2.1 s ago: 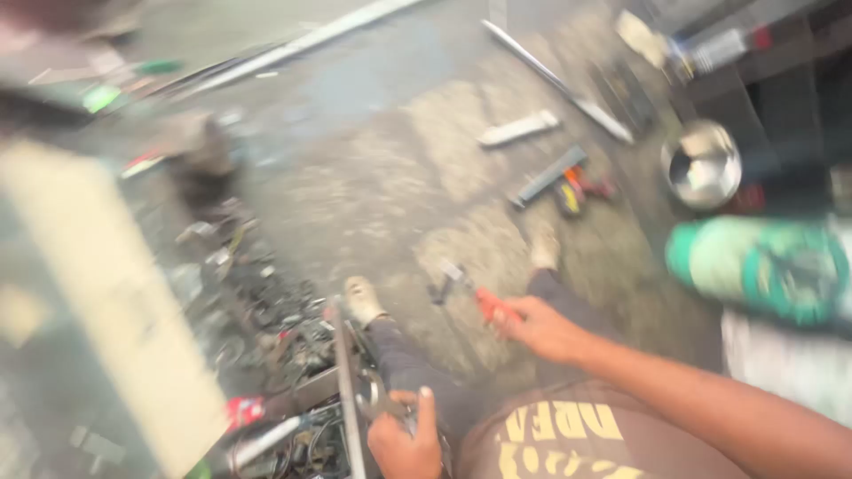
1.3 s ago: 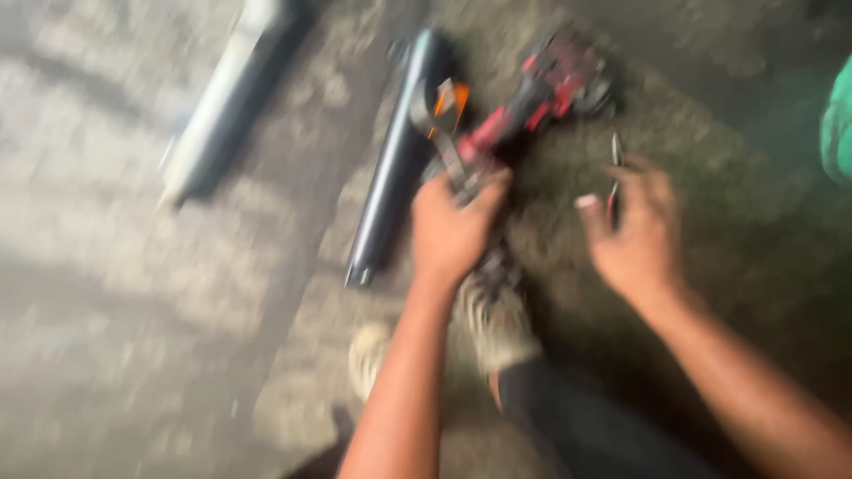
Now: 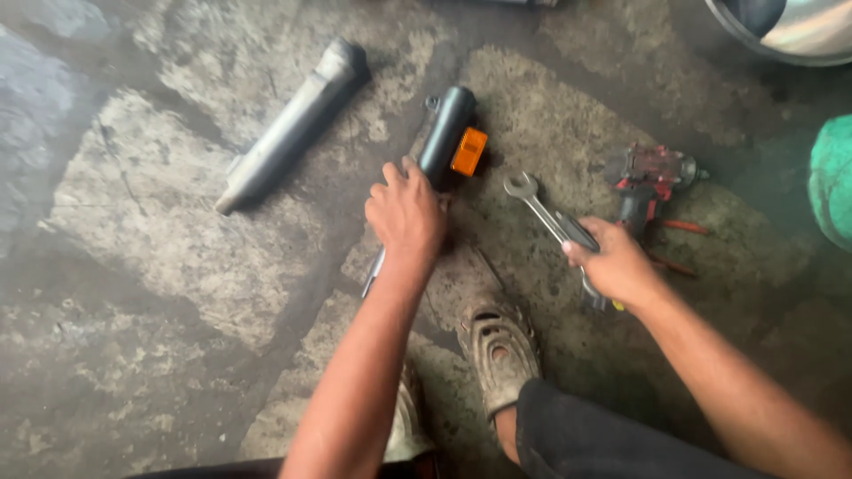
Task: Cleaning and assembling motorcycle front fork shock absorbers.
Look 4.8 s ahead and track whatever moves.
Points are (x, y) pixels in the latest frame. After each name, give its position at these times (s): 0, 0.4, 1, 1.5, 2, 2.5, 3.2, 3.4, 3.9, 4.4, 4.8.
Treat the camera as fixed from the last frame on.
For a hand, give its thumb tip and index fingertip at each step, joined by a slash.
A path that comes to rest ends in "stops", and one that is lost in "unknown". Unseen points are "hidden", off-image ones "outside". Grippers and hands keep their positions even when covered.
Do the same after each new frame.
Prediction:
dark grey fork tube with orange reflector: (418, 190) (418, 246) (382, 325) stops
silver open-end wrench: (554, 229) (567, 236) (452, 229) (478, 286) (541, 219) (566, 211) (543, 293) (575, 291) (543, 308) (530, 330) (592, 328)
grey cloth rag: (439, 220) (409, 302) (487, 312) (479, 333) (456, 318) hidden hidden hidden hidden hidden hidden
black-handled screwdriver punch: (576, 233) (598, 234) (508, 249) (466, 307) (450, 291) (487, 274) (476, 266) (487, 268) (476, 269) (471, 284) (493, 274)
left hand: (436, 198)/(414, 187) (406, 273)/(396, 255) (500, 255)/(476, 241) (480, 316)/(460, 301) (444, 304)/(439, 281) (503, 295)/(503, 266) (498, 287)/(495, 253) (494, 287)/(492, 254) (490, 290)/(484, 263) (485, 295)/(464, 264) (502, 293)/(502, 266)
right hand: (562, 249)/(561, 241) (575, 251)/(573, 231) (491, 269)/(481, 238) (515, 303)/(510, 240) (569, 249)/(613, 197) (555, 278)/(550, 243) (549, 304)/(549, 309) (565, 302)/(561, 305) (552, 317)/(552, 306) (544, 327)/(549, 324) (569, 311)/(574, 323)

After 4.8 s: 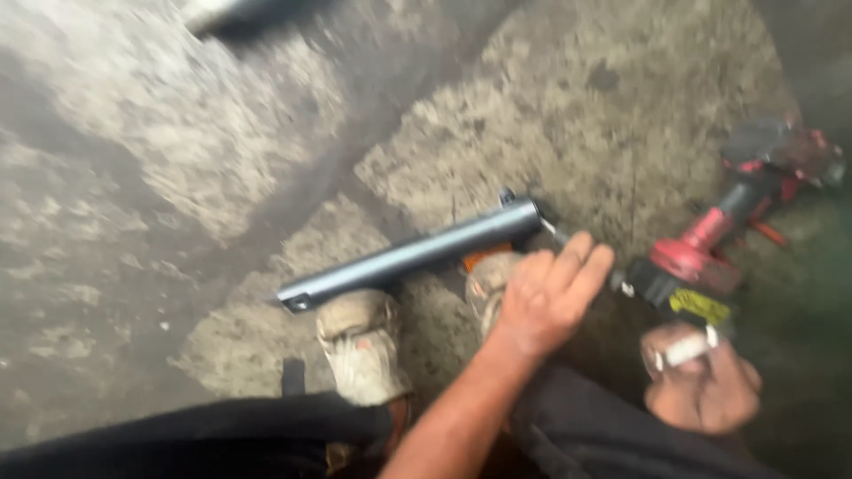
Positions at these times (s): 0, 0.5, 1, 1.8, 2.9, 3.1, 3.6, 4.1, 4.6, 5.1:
silver open-end wrench: (682, 353) (670, 306) (647, 287) (633, 324) (619, 346) (639, 335) (622, 345) (598, 344) (586, 367) (587, 374)
black-handled screwdriver punch: (583, 255) (588, 243) (580, 239) (565, 261) (550, 287) (551, 287) (541, 290) (535, 284) (528, 286) (533, 276)
left hand: (585, 281)/(604, 252) (595, 264)/(611, 229) (592, 264)/(607, 231) (587, 277)/(592, 245) (563, 271)/(558, 254) (561, 276)/(561, 253) (556, 278)/(554, 258) (538, 287)/(554, 251) (537, 265)/(547, 248) (534, 281)/(555, 247)
right hand: (663, 326)/(652, 335) (687, 330)/(655, 332) (659, 314)/(663, 310) (653, 328)/(655, 324) (616, 337)/(626, 325) (632, 336)/(639, 323) (614, 340)/(622, 328) (587, 337)/(603, 328) (583, 337)/(592, 330) (576, 351)/(590, 341)

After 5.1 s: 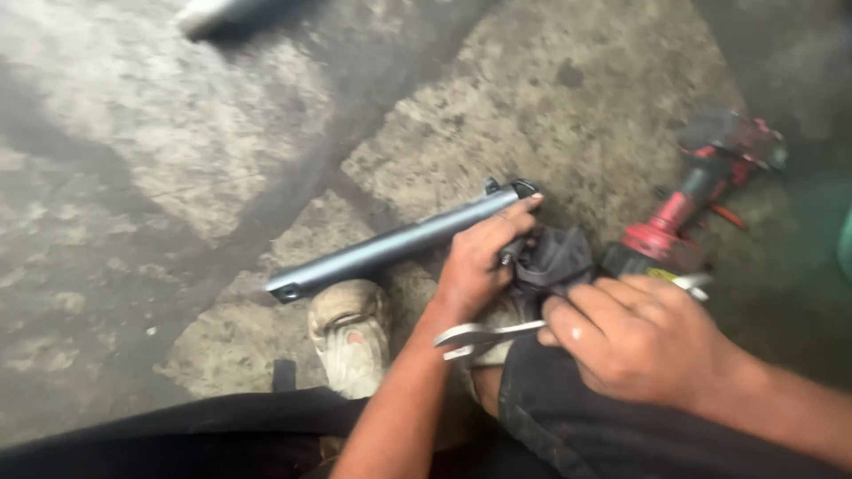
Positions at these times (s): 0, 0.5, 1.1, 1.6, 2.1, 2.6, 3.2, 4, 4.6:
dark grey fork tube with orange reflector: (394, 243) (394, 243) (425, 241) (417, 225) (556, 311) (594, 361) (559, 456) (520, 438) (509, 401)
silver open-end wrench: (559, 319) (632, 218) (642, 216) (646, 211) (561, 218) stops
orange-handled circlip pliers: (719, 218) (719, 218) (719, 218) (719, 218) (710, 232) (833, 275) (847, 407) outside outside
grey cloth rag: (552, 262) (594, 263) (548, 250) (529, 241) (615, 408) (615, 464) outside outside outside
black-handled screwdriver punch: (511, 250) (611, 266) (605, 219) (601, 221) stops
left hand: (515, 262)/(532, 227) (583, 274)/(626, 232) (527, 229)/(520, 161) (524, 218)/(477, 170) (589, 382)/(567, 275) (589, 419)/(578, 304) outside/(583, 386) outside/(646, 419) outside/(654, 412)
right hand: (554, 318)/(566, 307) (640, 207)/(620, 218) (589, 241)/(611, 231) (617, 224)/(643, 215) (700, 247)/(740, 215) (798, 295)/(815, 276) outside outside/(738, 455) outside/(772, 475)

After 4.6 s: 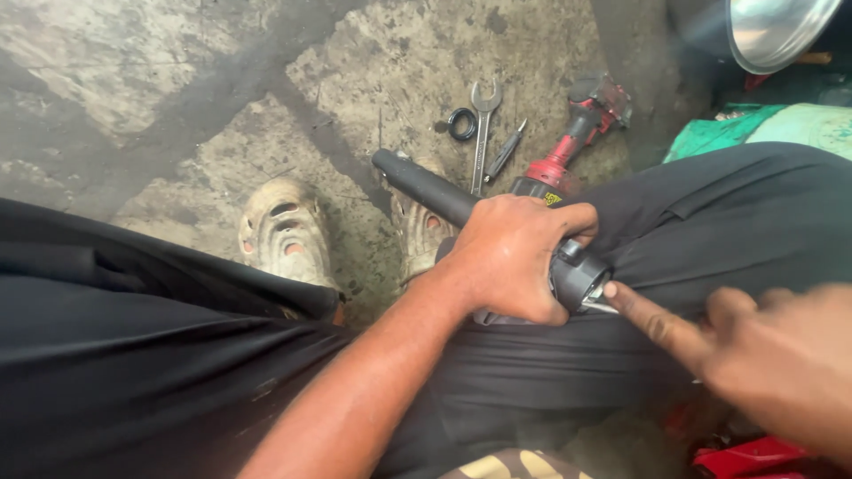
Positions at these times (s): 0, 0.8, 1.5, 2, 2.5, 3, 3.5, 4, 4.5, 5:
dark grey fork tube with orange reflector: (490, 229) (489, 232) (521, 247) (496, 252) (505, 252) (503, 246) (496, 246) (494, 249) (485, 245) (492, 238)
orange-handled circlip pliers: (646, 323) (640, 325) (672, 314) (634, 339) (667, 355) (666, 335) (657, 350) (652, 364) (644, 357) (655, 345)
grey cloth rag: (493, 317) (489, 321) (504, 336) (482, 340) (485, 335) (480, 329) (476, 332) (469, 332) (456, 257) (470, 320)
left hand: (558, 306)/(575, 245) (555, 317)/(580, 258) (589, 324)/(607, 254) (553, 339)/(584, 277) (564, 341)/(596, 279) (558, 337)/(592, 270) (553, 340)/(587, 278) (553, 342)/(585, 281) (541, 336)/(580, 280) (546, 330)/(581, 270)
right hand: (709, 385)/(631, 299) (693, 430)/(621, 305) (746, 352)/(664, 294) (695, 334)/(612, 321) (695, 394)/(681, 339) (736, 349)/(681, 320) (707, 381)/(663, 325) (681, 394)/(657, 352) (657, 370)/(642, 366) (660, 356)/(657, 353)

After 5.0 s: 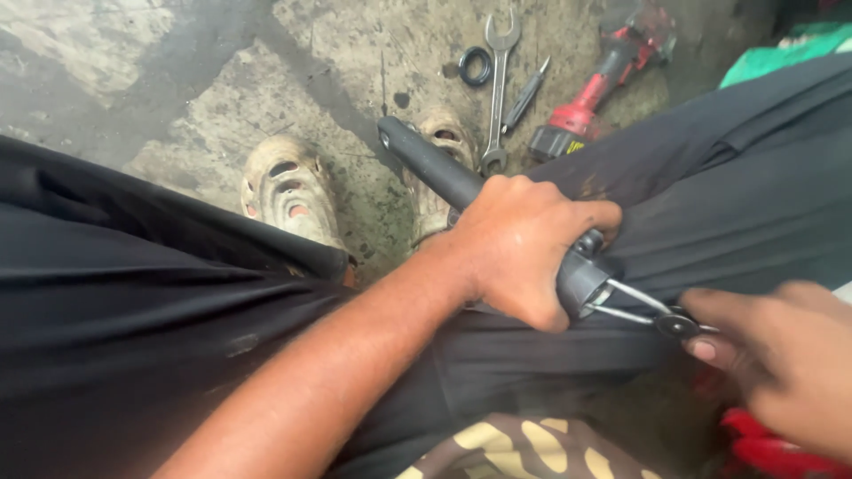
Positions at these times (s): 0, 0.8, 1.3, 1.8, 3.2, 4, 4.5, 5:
dark grey fork tube with orange reflector: (493, 213) (487, 216) (486, 196) (535, 186) (512, 196) (482, 236) (632, 143) (695, 65)
orange-handled circlip pliers: (679, 325) (654, 306) (652, 318) (702, 85) hidden hidden hidden hidden
grey cloth rag: (469, 303) hidden hidden (514, 278) (481, 285) (494, 337) (639, 271) (710, 162)
black-handled screwdriver punch: (524, 96) (524, 96) (524, 96) (524, 96) (770, 233) (629, 288) (775, 188) outside
left hand: (552, 315)/(593, 247) (542, 319)/(586, 257) (539, 308)/(583, 235) (552, 255)/(555, 155) (514, 257)/(528, 161) (595, 339)/(564, 230) (758, 287)/(753, 198) (803, 142)/(820, 38)
right hand: (684, 337)/(681, 333) (687, 333)/(658, 308) (665, 352)/(664, 323) (685, 109)/(708, 91) (697, 191)/(700, 128) (645, 273)/(660, 254) unknown

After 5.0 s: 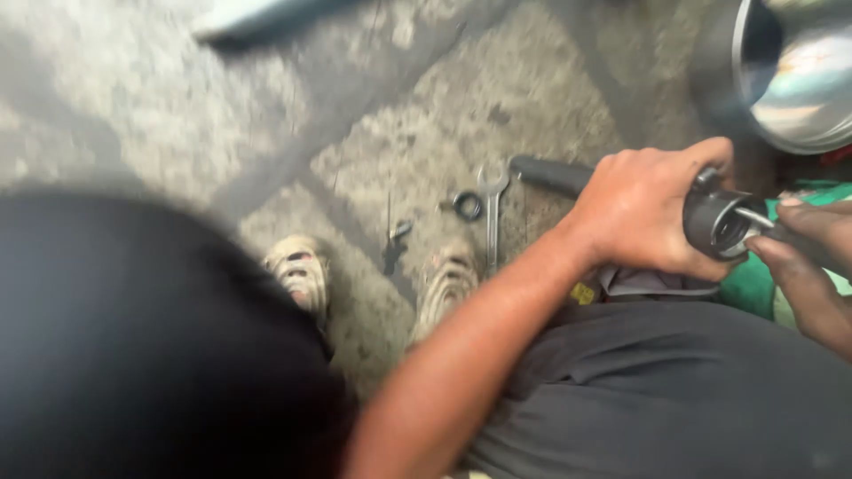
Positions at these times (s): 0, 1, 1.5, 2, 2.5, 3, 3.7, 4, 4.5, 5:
dark grey fork tube with orange reflector: (628, 200) (638, 142) (640, 109) (633, 97) (632, 97) (639, 111) (630, 122) (627, 135) (634, 153) (609, 69)
grey cloth rag: (652, 282) (640, 239) (602, 206) (617, 199) (625, 203) (636, 211) (622, 221) (622, 231) (617, 238) (584, 165)
black-handled screwdriver punch: (796, 239) outside (791, 180) (724, 142) (752, 141) (782, 144) (801, 126) hidden hidden hidden
thin metal retaining clip: hidden hidden hidden hidden hidden hidden hidden hidden (772, 223) (717, 140)
left hand: (731, 271)/(728, 186) (726, 227)/(754, 114) (682, 172)/(729, 95) (703, 146)/(719, 83) (716, 150)/(735, 88) (729, 168)/(749, 104) (731, 181)/(767, 100) (733, 191)/(779, 108) (717, 241)/(772, 194) (658, 97)/(679, 31)
right hand: (761, 280)/(770, 242) (819, 225)/(838, 186) (773, 144)/(805, 91) (736, 131)/(758, 76) (764, 157)/(774, 90) (809, 128)/(803, 104) (762, 134)/(804, 137) (765, 176)/(802, 175) (798, 230)/(797, 222) (732, 149)/(728, 163)

